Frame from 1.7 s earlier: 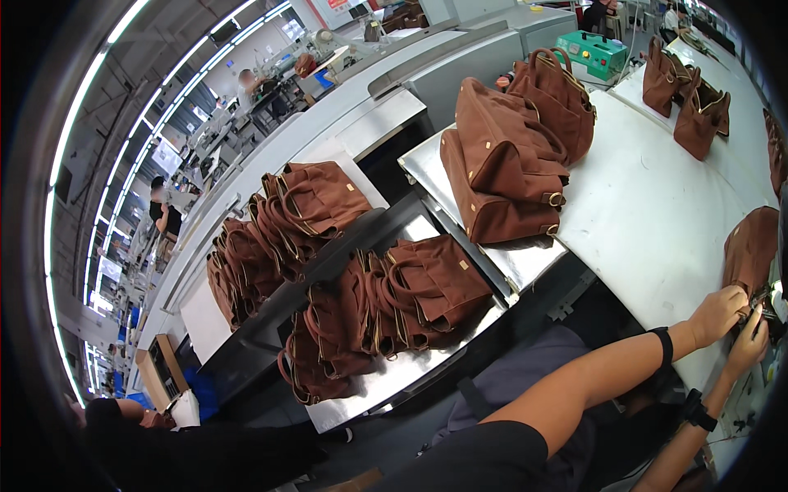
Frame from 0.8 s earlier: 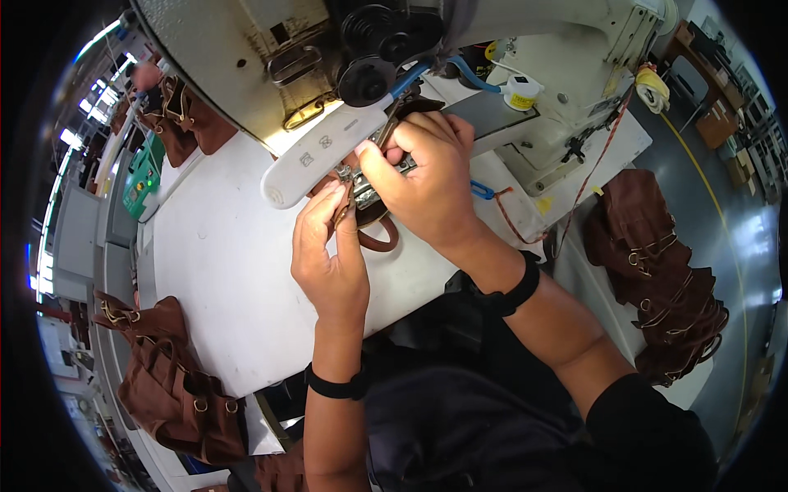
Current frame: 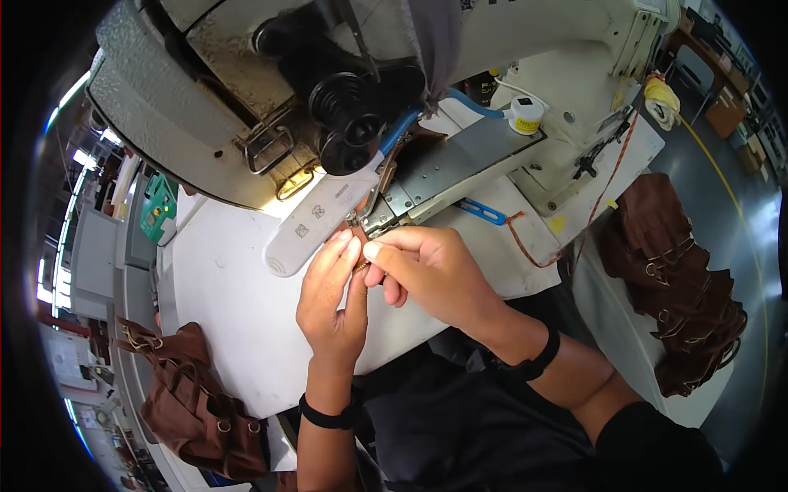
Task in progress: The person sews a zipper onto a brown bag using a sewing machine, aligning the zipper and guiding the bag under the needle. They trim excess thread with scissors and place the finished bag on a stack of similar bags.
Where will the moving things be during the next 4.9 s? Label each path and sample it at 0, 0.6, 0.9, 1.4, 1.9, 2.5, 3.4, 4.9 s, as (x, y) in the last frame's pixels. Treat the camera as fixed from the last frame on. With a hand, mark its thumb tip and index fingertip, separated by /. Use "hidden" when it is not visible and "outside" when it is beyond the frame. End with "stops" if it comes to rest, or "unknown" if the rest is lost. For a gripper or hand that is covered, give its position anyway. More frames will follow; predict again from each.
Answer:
brown handbag with gold zipper: (359, 236) (361, 252) (364, 241) (360, 254) (304, 164) (278, 170) (356, 243) (348, 228)
left hand: (360, 271)/(355, 244) (354, 262)/(355, 240) (354, 265)/(353, 246) (353, 258)/(354, 244) (372, 245)/(371, 233) (355, 253)/(357, 242) (346, 246)/(346, 232) (344, 260)/(338, 202)
right hand: (377, 249)/(373, 275) (377, 239)/(366, 257) (373, 244)/(366, 267) (373, 244)/(364, 261) (411, 200)/(400, 211) (377, 233)/(372, 254) (371, 238)/(363, 256) (429, 261)/(423, 259)

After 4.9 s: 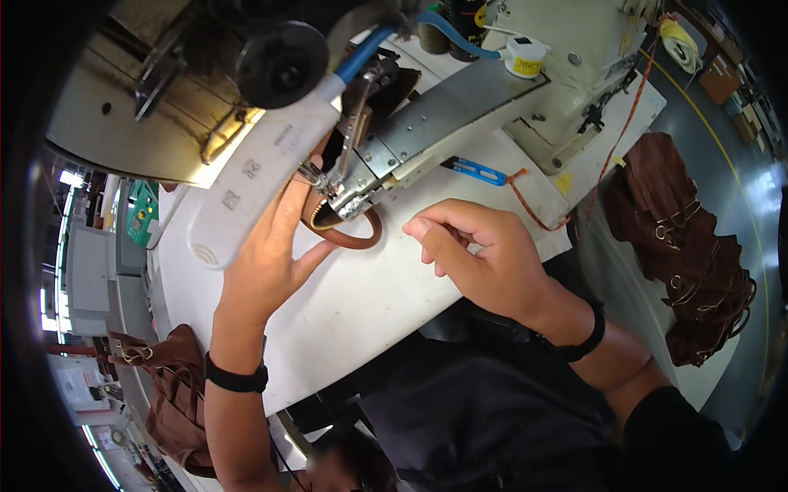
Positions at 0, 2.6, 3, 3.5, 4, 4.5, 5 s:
brown handbag with gold zipper: (323, 203) (314, 246) (275, 230) (249, 226) (243, 231) (239, 232) (243, 224)
left hand: (323, 240)/(307, 174) (315, 193)/(322, 187) (314, 197)/(321, 203) (325, 202)/(331, 209) (327, 203)/(335, 211) (323, 197)/(331, 209) (320, 205)/(338, 192)

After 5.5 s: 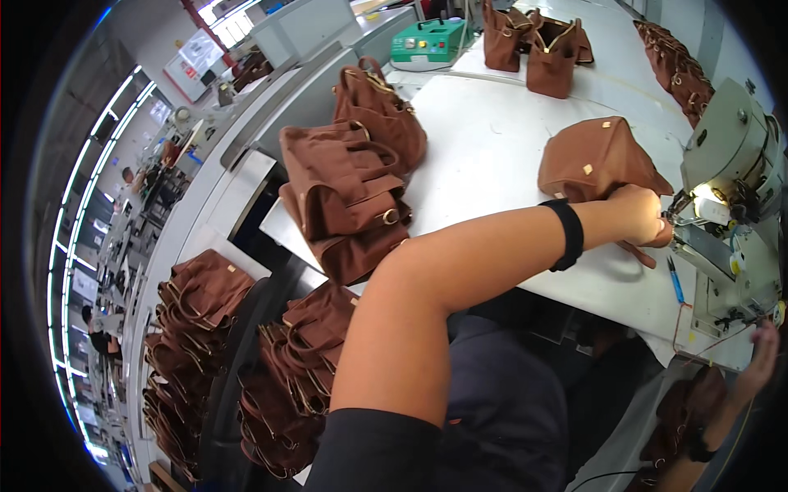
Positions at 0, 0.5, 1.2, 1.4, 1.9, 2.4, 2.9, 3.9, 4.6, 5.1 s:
brown handbag with gold zipper: (597, 166) (601, 176) (594, 209) (600, 230) (587, 279) (603, 278) (611, 274) (619, 279) (604, 277) (606, 272)
left hand: (658, 230)/(646, 224) (597, 182)/(598, 168) (582, 165)/(585, 154) (624, 155)/(620, 139) (624, 183)/(617, 182) (632, 214)/(629, 215) (641, 226)/(632, 216) (641, 238)/(638, 227) (650, 237)/(645, 224) (651, 230)/(643, 218)
right hand: (764, 326)/(763, 314) (631, 248)/(633, 233) (643, 251)/(640, 236) (676, 253)/(665, 238) (656, 287)/(632, 269) (651, 270)/(643, 263) (666, 266)/(657, 255) (665, 273)/(662, 262) (639, 272)/(641, 266) (644, 265)/(646, 256)

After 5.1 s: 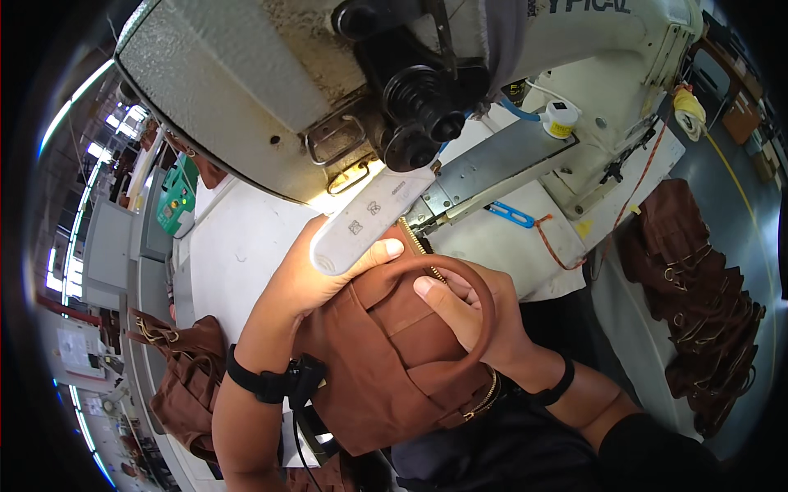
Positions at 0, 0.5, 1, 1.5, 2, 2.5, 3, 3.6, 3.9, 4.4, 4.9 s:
brown handbag with gold zipper: (382, 347) (375, 336) (379, 325) (391, 340) (399, 346) (397, 348) (398, 342) (405, 334) (420, 356) (409, 335) (394, 314)
left hand: (396, 243)/(390, 223) (383, 228)/(383, 197) (374, 184)/(383, 174) (340, 244)/(330, 217) (467, 399)/(459, 380) (454, 379)/(455, 368) (450, 378)/(461, 389) (463, 386)/(473, 381) (461, 340)/(464, 288) (455, 378)/(415, 315) (496, 394)/(432, 326)
right hand: (424, 288)/(424, 265) (415, 265)/(418, 238) (423, 257)/(421, 245) (481, 356)/(485, 345) (467, 359)/(466, 364) (463, 377)/(470, 385) (463, 370)/(468, 370) (451, 363)/(456, 366) (456, 365)/(451, 369) (476, 350)/(433, 328) (478, 365)/(443, 348)

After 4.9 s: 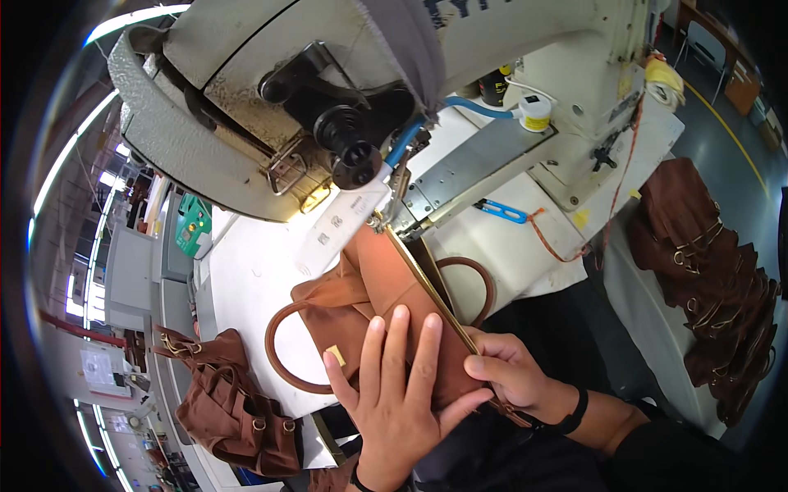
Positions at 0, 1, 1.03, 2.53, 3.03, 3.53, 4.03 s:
brown handbag with gold zipper: (388, 314) (379, 298) (378, 298) (328, 264) (326, 268) (332, 276) (322, 272)
left hand: (491, 389)/(423, 323) (488, 372)/(422, 304) (487, 372)/(421, 304) (406, 279)/(379, 247) (412, 275)/(384, 246) (393, 279)/(390, 264) (382, 263)/(382, 251)
right hand: (469, 360)/(436, 344) (460, 344)/(458, 364) (459, 344)/(458, 364) (401, 252)/(393, 257) (419, 256)/(415, 259) (410, 262)/(403, 275) (402, 247)/(394, 253)

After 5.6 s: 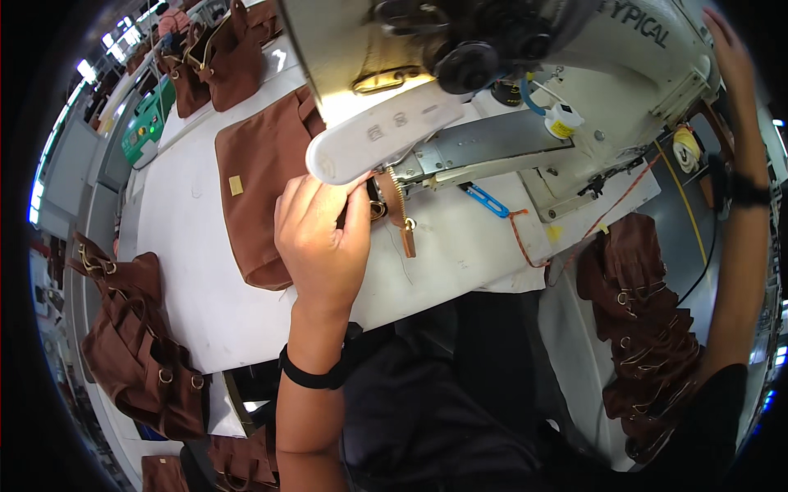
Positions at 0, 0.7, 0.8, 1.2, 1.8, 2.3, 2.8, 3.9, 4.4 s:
brown handbag with gold zipper: (283, 184) (296, 198) (298, 195) (295, 195) (290, 191) (286, 195) (288, 168) hidden (379, 100)

